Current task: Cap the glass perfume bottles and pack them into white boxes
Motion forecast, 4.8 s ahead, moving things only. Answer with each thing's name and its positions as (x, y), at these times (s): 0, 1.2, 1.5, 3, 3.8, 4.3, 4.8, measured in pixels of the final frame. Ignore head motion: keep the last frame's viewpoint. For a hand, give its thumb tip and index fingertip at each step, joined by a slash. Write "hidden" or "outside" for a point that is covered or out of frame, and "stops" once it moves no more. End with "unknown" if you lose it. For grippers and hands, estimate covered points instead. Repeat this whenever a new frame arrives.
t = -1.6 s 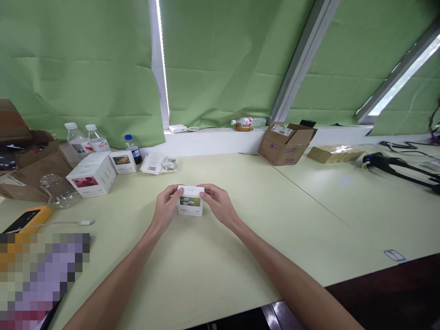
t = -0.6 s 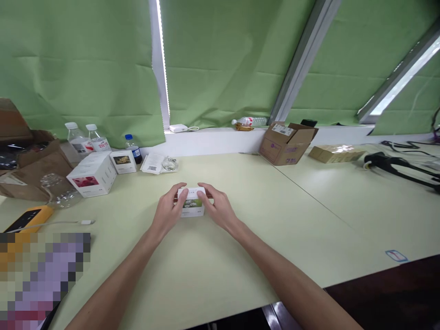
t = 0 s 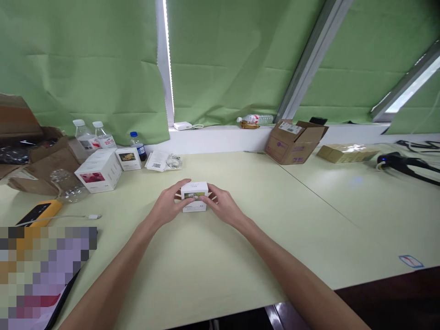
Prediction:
small white box with green flower picture: (195, 196) (177, 186) (141, 177) (130, 159) (126, 162) stops
white folding carton with barcode and green flower picture: (157, 160) (157, 160) (157, 160) (157, 160) (157, 160) (159, 166) (166, 183)
clear glass perfume bottle: (174, 161) (174, 161) (174, 161) (174, 161) (174, 161) (177, 167) (189, 184)
white cardboard insert: hidden hidden hidden hidden hidden (183, 175) (194, 196)
left hand: (193, 198)/(193, 183) (179, 192)/(185, 175) (147, 181)/(152, 165) (135, 169)/(131, 154) (182, 174)/(176, 174) (188, 183)/(180, 184) (203, 208)/(192, 206)
right hand: (203, 197)/(199, 192) (198, 207)/(190, 199) (200, 209)/(191, 203) (200, 210)/(202, 219) (198, 210)/(201, 218) (201, 205)/(202, 215) (210, 194)/(208, 203)

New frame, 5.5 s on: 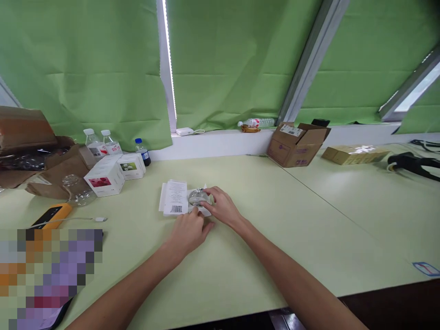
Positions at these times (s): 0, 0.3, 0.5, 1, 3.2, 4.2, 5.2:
clear glass perfume bottle: (197, 197) (200, 194) (218, 181) (246, 180) stops
white cardboard insert: (202, 209) (204, 200) stops
small clear perfume cap: hidden hidden (203, 192) (203, 192) hidden (260, 192) (259, 191)
left hand: (212, 224)/(204, 224) (208, 220)/(201, 223) (207, 221)/(200, 223) (207, 221)/(199, 223) (207, 221)/(199, 224) (206, 222)/(200, 221) (202, 209)/(197, 200)
right hand: (203, 203)/(203, 194) (207, 197)/(208, 191) (224, 185)/(226, 181) (250, 182)/(253, 179) unknown

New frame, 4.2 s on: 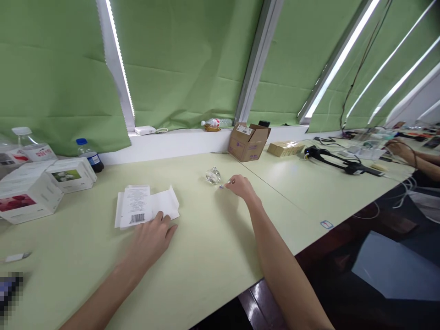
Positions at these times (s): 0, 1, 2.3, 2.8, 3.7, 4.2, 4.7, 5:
white folding carton with barcode and green flower picture: (134, 206) (132, 204) (149, 202) (150, 206) (162, 208) (166, 199) (164, 200) (161, 199)
white cardboard insert: (164, 204) (164, 204) hidden (227, 177) stops
left hand: (173, 225)/(167, 225) (166, 213)/(161, 204) (155, 210)/(142, 194) (139, 201)/(136, 203) (149, 205)/(155, 211) (152, 204)/(158, 198) (154, 206)/(157, 202) (154, 205)/(157, 199)
right hand: (227, 187)/(230, 188) (224, 173)/(228, 173) unknown

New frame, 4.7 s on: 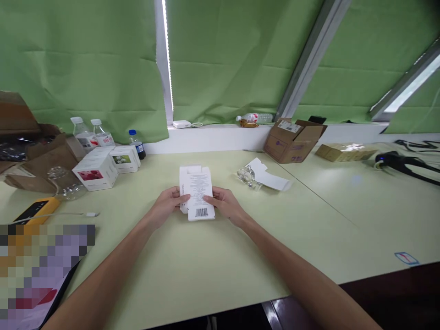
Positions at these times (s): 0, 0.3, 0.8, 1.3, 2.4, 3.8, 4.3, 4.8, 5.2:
left hand: (190, 195)/(191, 192) (190, 194)/(192, 189) (190, 193)/(194, 190) (193, 194)/(194, 189) (191, 191)/(189, 180) (189, 187)/(193, 183) (193, 192)/(195, 190) (186, 186)/(196, 187) (190, 188)/(198, 184)
right hand: (206, 198)/(200, 190) (206, 200)/(199, 193) (207, 196)/(199, 198) (206, 196)/(201, 195) (208, 194)/(202, 195) (212, 190)/(207, 179) (208, 195)/(206, 184) (204, 201)/(203, 181) (204, 199)/(200, 183)

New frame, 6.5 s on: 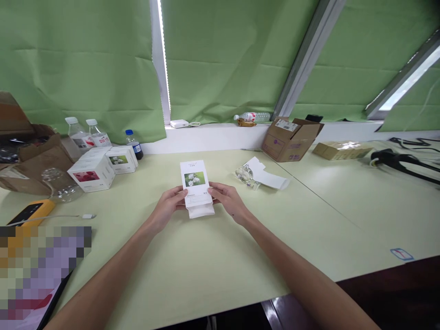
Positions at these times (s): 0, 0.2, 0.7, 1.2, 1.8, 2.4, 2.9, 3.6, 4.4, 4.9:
left hand: (188, 190)/(194, 186) (188, 190)/(192, 185) (189, 193)/(182, 175) (187, 196)/(187, 176) (192, 206)/(191, 181) (191, 202)/(190, 179) (188, 199)/(190, 181) (187, 201)/(190, 180) (194, 200)/(191, 180) (193, 199)/(192, 181)
right hand: (210, 190)/(203, 183) (210, 190)/(204, 181) (210, 190)/(212, 174) (212, 205)/(204, 180) (211, 205)/(204, 184) (212, 200)/(203, 183) (211, 201)/(202, 183) (206, 205)/(203, 180) (207, 203)/(203, 183) (206, 201)/(203, 185)

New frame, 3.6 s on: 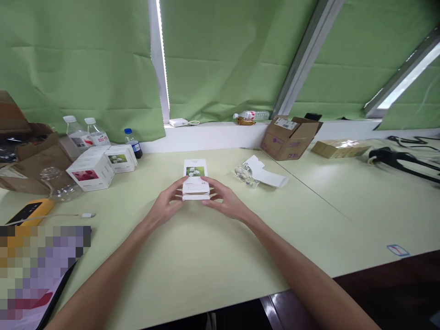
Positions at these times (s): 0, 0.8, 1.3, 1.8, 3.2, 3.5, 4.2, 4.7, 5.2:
left hand: (186, 200)/(190, 179) (193, 198)/(191, 179) (193, 198)/(191, 179) (194, 199)/(191, 179) (196, 199)/(192, 181) (196, 200)/(192, 181) (193, 195)/(189, 175) stops
right hand: (206, 203)/(202, 179) (206, 201)/(203, 182) (206, 199)/(202, 183) (206, 200)/(201, 184) (204, 198)/(202, 188) (204, 199)/(203, 188) (203, 198)/(207, 174) (203, 197)/(203, 179) (203, 198)/(204, 179)

